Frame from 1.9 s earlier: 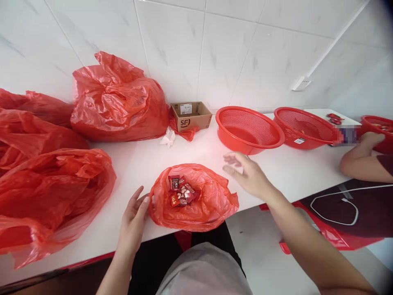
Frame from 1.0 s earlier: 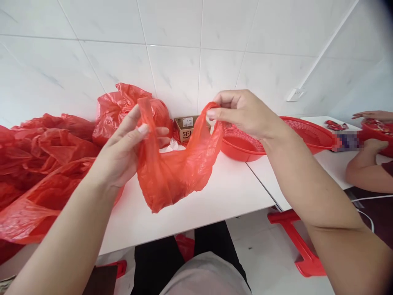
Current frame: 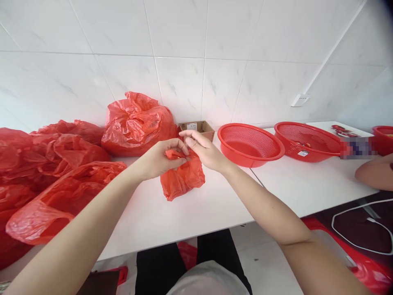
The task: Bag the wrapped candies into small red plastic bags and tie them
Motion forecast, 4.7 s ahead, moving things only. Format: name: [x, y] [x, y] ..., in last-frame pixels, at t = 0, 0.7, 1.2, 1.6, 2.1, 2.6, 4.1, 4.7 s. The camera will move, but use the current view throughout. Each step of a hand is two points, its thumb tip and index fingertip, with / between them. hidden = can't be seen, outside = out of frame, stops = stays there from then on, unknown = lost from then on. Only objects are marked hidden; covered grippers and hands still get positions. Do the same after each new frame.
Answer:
small red plastic bag of candies: [182, 175] [185, 179] [186, 189] [195, 192] [196, 201] [186, 199] [188, 201] [179, 203]
left hand: [184, 159]/[186, 157] [169, 166]/[174, 160] [180, 160]/[185, 158] [191, 182]/[186, 168] [194, 182]/[194, 175] [188, 174]/[195, 173] [192, 187]/[184, 179] [181, 179]/[180, 175]
right hand: [187, 140]/[179, 138] [197, 149]/[197, 153] [184, 152]/[184, 154] [189, 150]/[190, 156] [191, 146]/[193, 154] [184, 154]/[183, 158] [191, 182]/[189, 179] [187, 183]/[185, 182]

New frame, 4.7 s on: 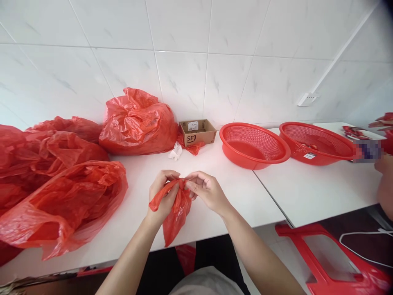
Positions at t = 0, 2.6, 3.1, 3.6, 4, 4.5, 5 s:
small red plastic bag: hidden hidden [62, 183] [147, 180] [194, 195] [184, 194] [184, 187]
left hand: [179, 182]/[178, 178] [42, 224]/[36, 218] [62, 170]/[50, 172] [135, 152]/[141, 151] [160, 179]/[160, 178] [158, 183]/[158, 187] [139, 190]/[136, 187]
right hand: [185, 187]/[183, 186] [198, 221]/[200, 218] [199, 223]/[198, 220] [194, 194]/[191, 185] [220, 187]/[216, 189] [203, 202]/[197, 199] [209, 196]/[205, 180]

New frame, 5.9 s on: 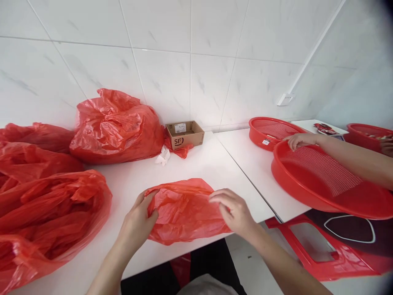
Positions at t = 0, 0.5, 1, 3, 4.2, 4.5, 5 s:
small red plastic bag: [184, 211] [184, 214] [190, 234] [182, 219] [192, 217] [193, 221] [191, 226]
red plastic colander basket: [275, 133] [275, 133] [261, 151] [230, 158] stops
red wrapped candy with white lettering: hidden hidden hidden [183, 199] [189, 207] stops
red wrapped candy: hidden hidden hidden hidden [225, 169] [229, 169] [188, 209]
left hand: [154, 208]/[159, 190] [149, 216]/[149, 199] [149, 223]/[148, 209] [154, 229]/[144, 204] [166, 218]/[157, 197] [167, 225]/[155, 200] [168, 233]/[158, 205]
right hand: [221, 203]/[206, 205] [208, 208]/[195, 204] [244, 159]/[239, 154] [196, 212]/[181, 196] [213, 159]/[207, 153] [233, 180]/[226, 173] [192, 199]/[182, 194]

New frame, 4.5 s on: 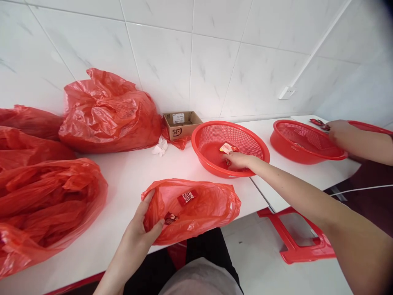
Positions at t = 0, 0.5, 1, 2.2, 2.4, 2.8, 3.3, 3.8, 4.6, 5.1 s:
pale pink snack packet: [227, 148] [227, 148] [227, 148] [227, 148] [227, 148] [224, 151] [223, 152] [214, 149] [179, 211] [179, 211]
red wrapped candy: [227, 161] [186, 199] [176, 208] hidden hidden hidden hidden hidden hidden hidden
dark red wrapped candy: [234, 155] [234, 155] [234, 155] [235, 158] [230, 155] [173, 204] [173, 204] [173, 204] hidden hidden
left hand: [165, 214]/[153, 190] [166, 222]/[155, 194] [165, 230]/[155, 199] [165, 221]/[151, 195] [166, 220]/[151, 194] [167, 218]/[151, 194] [161, 228]/[148, 199] [164, 223]/[149, 197] [165, 223]/[151, 193] [164, 223]/[149, 193]
right hand: [230, 172]/[224, 165] [191, 189]/[181, 184] [241, 174]/[237, 170] [236, 167]/[234, 160] [229, 164]/[230, 161] [207, 154]/[203, 146] [229, 158]/[227, 156] [220, 148]/[216, 149] [237, 168]/[232, 163] [241, 181]/[239, 176]

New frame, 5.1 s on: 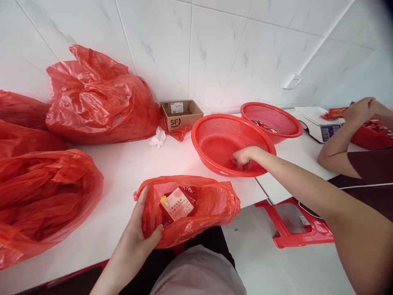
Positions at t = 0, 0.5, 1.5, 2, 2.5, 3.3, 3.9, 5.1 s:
small red plastic bag: [188, 209] [189, 211] [176, 220] [162, 241] [137, 244] [141, 208] [160, 197] [170, 206]
small orange-red wrapped candy: [237, 163] [206, 144] [157, 214] hidden hidden hidden hidden hidden
left hand: [162, 216]/[146, 186] [164, 214]/[143, 186] [122, 228]/[113, 222] [29, 214]/[49, 199] unknown
right hand: [241, 174]/[239, 169] [204, 153]/[198, 146] [227, 213]/[225, 196] [234, 162]/[222, 140] [126, 174]/[110, 169] [140, 169]/[128, 148] [164, 144]/[163, 155] [152, 165]/[163, 175]

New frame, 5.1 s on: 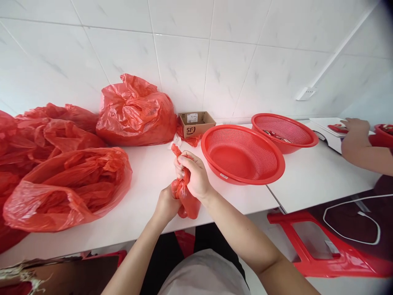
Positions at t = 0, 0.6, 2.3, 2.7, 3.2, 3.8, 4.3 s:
small red plastic bag: [187, 197] [187, 186] [185, 190] [179, 188] [185, 200] [176, 184] [180, 200]
left hand: [181, 197]/[180, 197] [169, 191]/[166, 180] [182, 188]/[183, 186] [159, 178]/[168, 183] [185, 174]/[184, 180] [173, 178]/[174, 174] [171, 181]/[164, 177]
right hand: [178, 158]/[184, 168] [202, 159]/[201, 167] [197, 142]/[180, 157] [189, 142]/[181, 157] [152, 168]/[156, 171] [182, 174]/[181, 172] [177, 186]/[176, 185]

